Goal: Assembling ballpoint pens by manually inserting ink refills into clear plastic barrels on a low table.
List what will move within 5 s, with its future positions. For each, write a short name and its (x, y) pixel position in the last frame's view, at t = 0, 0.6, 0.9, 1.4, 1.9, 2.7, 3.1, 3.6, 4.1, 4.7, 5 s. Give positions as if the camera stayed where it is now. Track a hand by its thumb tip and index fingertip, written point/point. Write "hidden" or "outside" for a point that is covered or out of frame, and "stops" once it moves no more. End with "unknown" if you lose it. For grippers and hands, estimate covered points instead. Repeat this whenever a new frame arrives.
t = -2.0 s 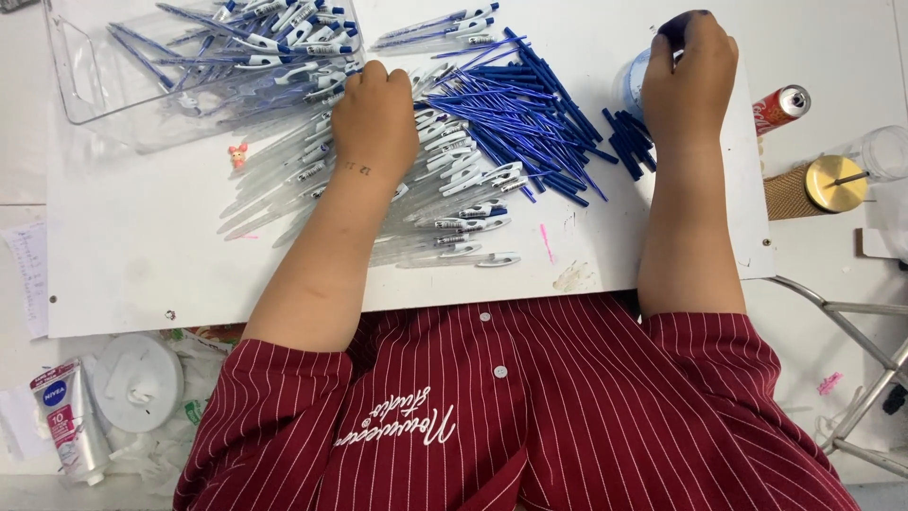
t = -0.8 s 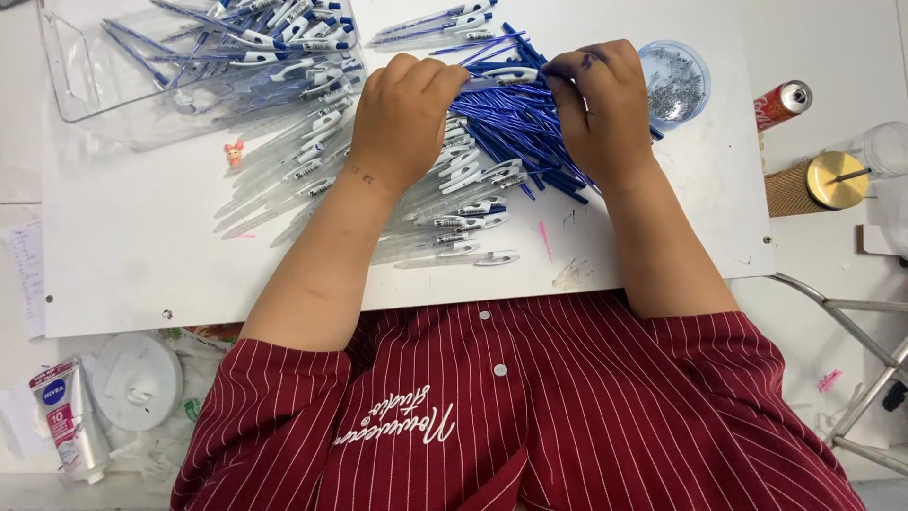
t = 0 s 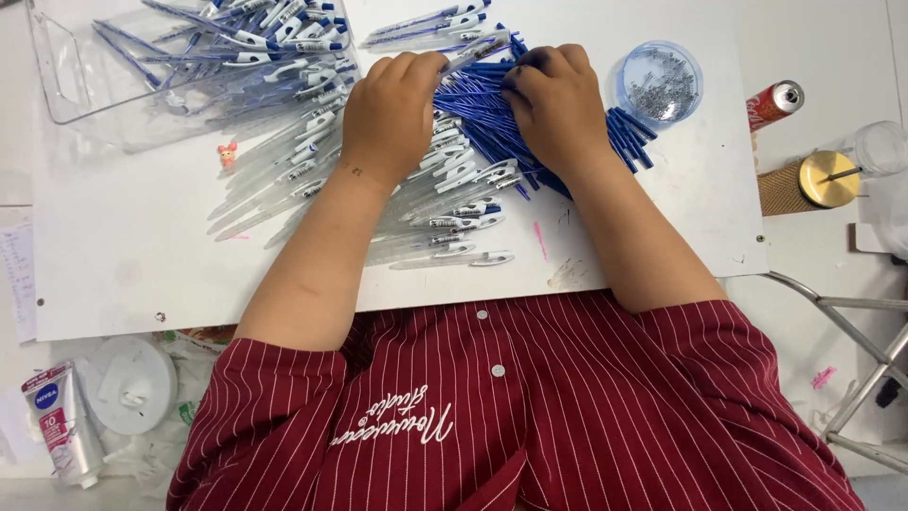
clear pen barrel with white clip: (451, 62) (449, 61) (455, 63) (462, 73) (459, 71) (458, 68) (474, 78) (490, 94) (493, 102) hidden hidden
thin blue ink refill: hidden (547, 57) (599, 31) (559, 50) hidden hidden hidden hidden hidden hidden hidden
short dark blue pen plunger: hidden hidden hidden hidden hidden (539, 56) (544, 75) hidden hidden hidden hidden
left hand: (429, 83)/(441, 62) (423, 85)/(439, 60) (427, 84)/(443, 62) (437, 87)/(454, 73) (433, 86)/(447, 69) (432, 85)/(447, 66) (439, 86)/(459, 73) (464, 101)/(478, 90) (470, 109)/(483, 98) (277, 14)/outside (385, 102)/(388, 99)
right hand: (510, 89)/(508, 82) (551, 59)/(554, 51) (681, 18)/(669, 12) (640, 25)/(628, 15) (560, 74)/(563, 66) (564, 61)/(557, 55) (558, 71)/(551, 65) (557, 71)/(554, 51) (563, 62)/(559, 38) (678, 14)/outside (673, 31)/(672, 22)

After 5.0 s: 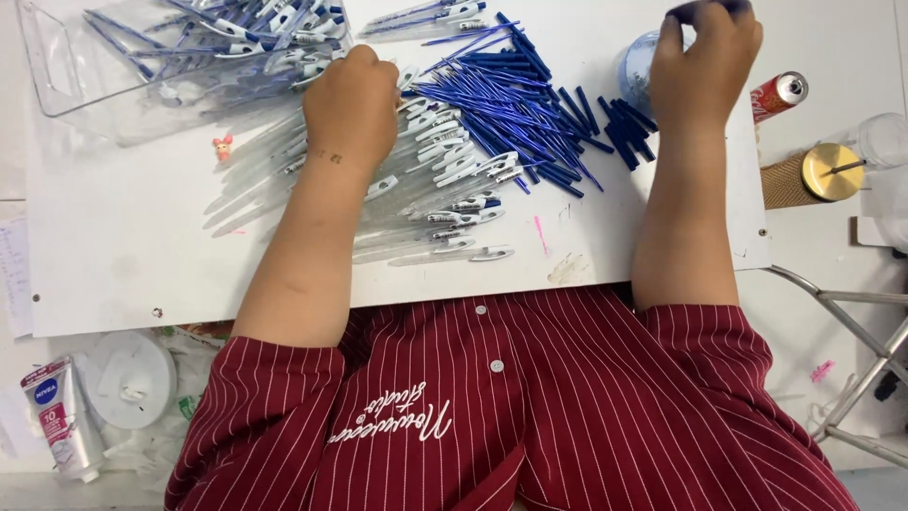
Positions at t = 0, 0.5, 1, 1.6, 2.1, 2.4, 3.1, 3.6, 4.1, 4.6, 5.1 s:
clear pen barrel with white clip: hidden (402, 87) (421, 58) (463, 94) (461, 84) (454, 77) (451, 73) (457, 82) (450, 76) (462, 84) (472, 96)
thin blue ink refill: hidden hidden hidden hidden hidden hidden (561, 40) (511, 70) hidden hidden hidden
short dark blue pen plunger: hidden hidden hidden hidden hidden hidden hidden hidden (579, 92) (525, 78) (521, 92)
left hand: (385, 96)/(387, 93) (389, 95)/(387, 93) (406, 67)/(408, 57) (458, 94)/(471, 85) (459, 88)/(467, 80) (447, 81)/(457, 68) (444, 80)/(454, 59) (455, 83)/(463, 70) (453, 85)/(459, 61) (465, 93)/(475, 67) (470, 104)/(481, 82)
right hand: (677, 24)/(676, 14) (645, 74)/(653, 60) (683, 20)/(686, 13) (534, 95)/(533, 76) (515, 105)/(514, 73) (521, 112)/(516, 102) (647, 22)/(634, 13) (569, 53)/(559, 46) (581, 106)/(579, 99) (544, 87)/(539, 74) (533, 97)/(526, 87)

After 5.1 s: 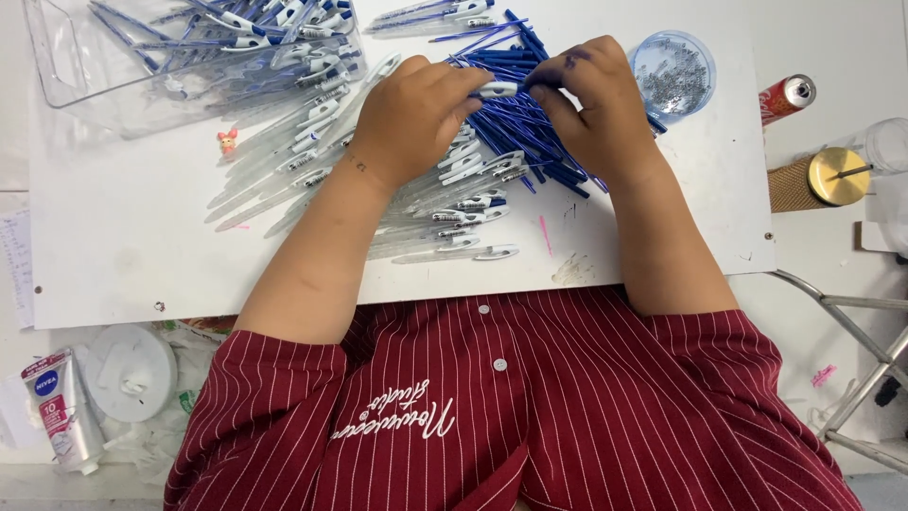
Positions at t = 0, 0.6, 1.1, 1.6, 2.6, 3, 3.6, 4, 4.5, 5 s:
clear pen barrel with white clip: hidden hidden hidden hidden hidden hidden (420, 70) (423, 69) (428, 75) (442, 61)
left hand: (474, 99)/(485, 77) (474, 100)/(484, 59) (480, 111)/(485, 91) (478, 105)/(486, 87) (384, 91)/(367, 94) (387, 93)/(379, 89) (412, 75)/(408, 66) (418, 75)/(415, 68) (417, 79)/(416, 70) (439, 73)/(434, 64)
right hand: (538, 93)/(530, 83) (542, 83)/(542, 62) (528, 98)/(524, 98) (529, 82)/(537, 117) (675, 28)/(678, 29) (647, 78)/(652, 60) (653, 83)/(657, 71) (650, 80)/(658, 66) (653, 83)/(662, 64) (681, 32)/(680, 28)

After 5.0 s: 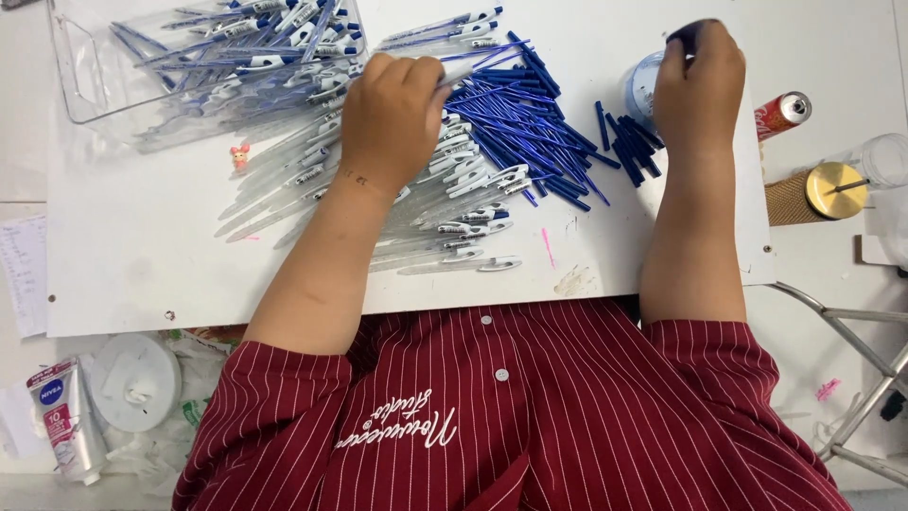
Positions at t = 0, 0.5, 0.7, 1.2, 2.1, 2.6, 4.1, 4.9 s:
clear pen barrel with white clip: (444, 77) (489, 110) (485, 105) (487, 101) (461, 72) (468, 82) (470, 83) (481, 100)
short dark blue pen plunger: hidden hidden hidden hidden hidden hidden (540, 68) (528, 90)
left hand: (441, 88)/(436, 79) (466, 120)/(496, 96) (465, 120)/(493, 91) (468, 119)/(495, 93) (451, 88)/(466, 60) (449, 91)/(472, 63) (459, 92)/(479, 69) (475, 103)/(494, 88)
right hand: (675, 48)/(674, 45) (526, 114)/(513, 101) (542, 102)/(531, 91) (516, 119)/(518, 70) (598, 63)/(584, 55) (610, 55)/(595, 49) (577, 67)/(569, 57) (543, 94)/(535, 88)

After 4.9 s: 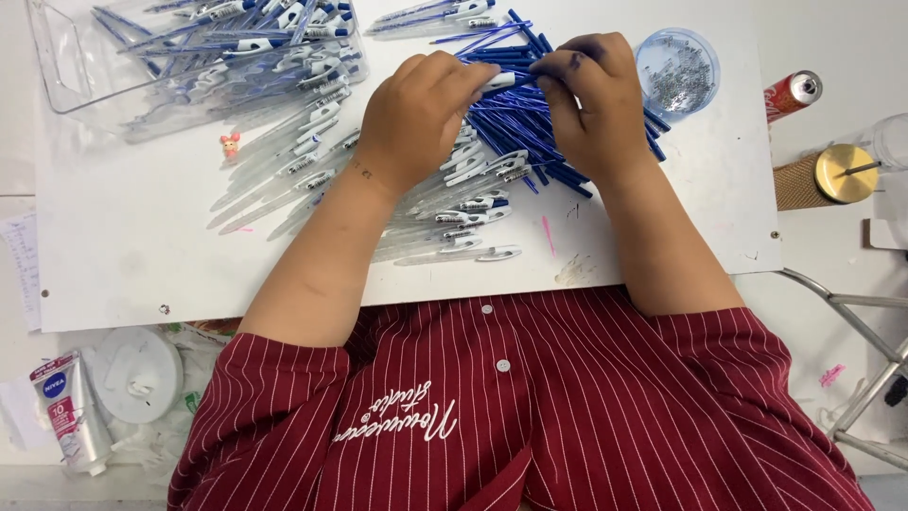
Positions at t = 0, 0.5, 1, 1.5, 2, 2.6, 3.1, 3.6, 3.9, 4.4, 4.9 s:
clear pen barrel with white clip: (481, 87) (467, 75) (469, 77) (479, 85) (480, 90) (484, 98) (487, 102) (478, 89) (482, 93) (487, 95) (493, 105)
short dark blue pen plunger: (529, 75) (539, 59) (541, 61) hidden hidden hidden hidden hidden hidden hidden hidden
left hand: (474, 89)/(494, 73) (451, 91)/(481, 42) (452, 94)/(481, 41) (469, 98)/(495, 52) (466, 106)/(496, 55) (465, 112)/(498, 82) (468, 114)/(501, 89) (461, 100)/(490, 69) (465, 104)/(493, 77) (473, 106)/(497, 78) (481, 115)/(507, 89)
right hand: (545, 80)/(536, 73) (580, 54)/(572, 49) (578, 56)/(569, 50) (568, 65)/(558, 66) (559, 74)/(550, 82) (550, 87)/(542, 99) (545, 90)/(541, 111) (554, 77)/(554, 72) (546, 93)/(543, 80) (541, 93)/(538, 90) (537, 84)/(546, 128)

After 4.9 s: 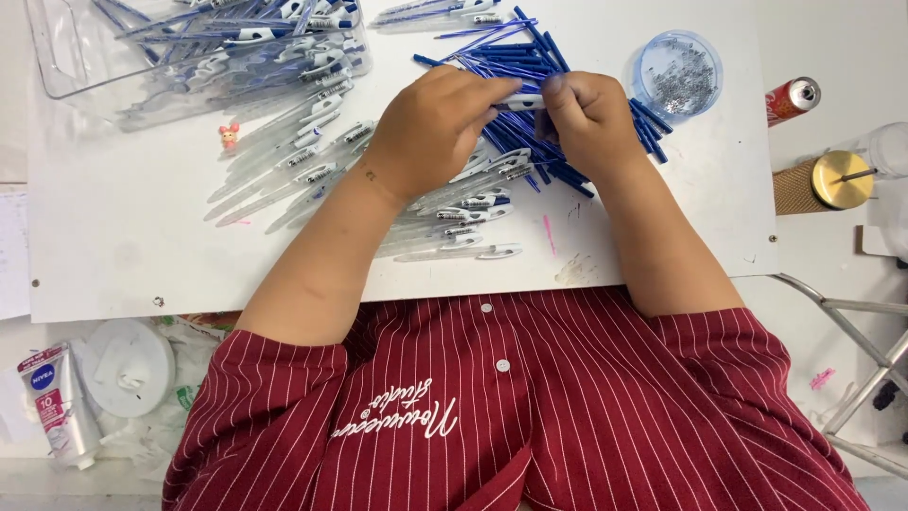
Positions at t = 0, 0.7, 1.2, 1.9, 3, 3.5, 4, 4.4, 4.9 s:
clear pen barrel with white clip: hidden hidden hidden (434, 80) (456, 73) (494, 101) stops
right hand: (544, 83)/(551, 128) (548, 78)/(541, 102) (661, 16)/(650, 13) (704, 24)/(706, 24) (685, 19)/(686, 13) (523, 116)/(516, 102) (531, 105)/(529, 92) (523, 113)/(518, 102) (528, 108)/(523, 96)

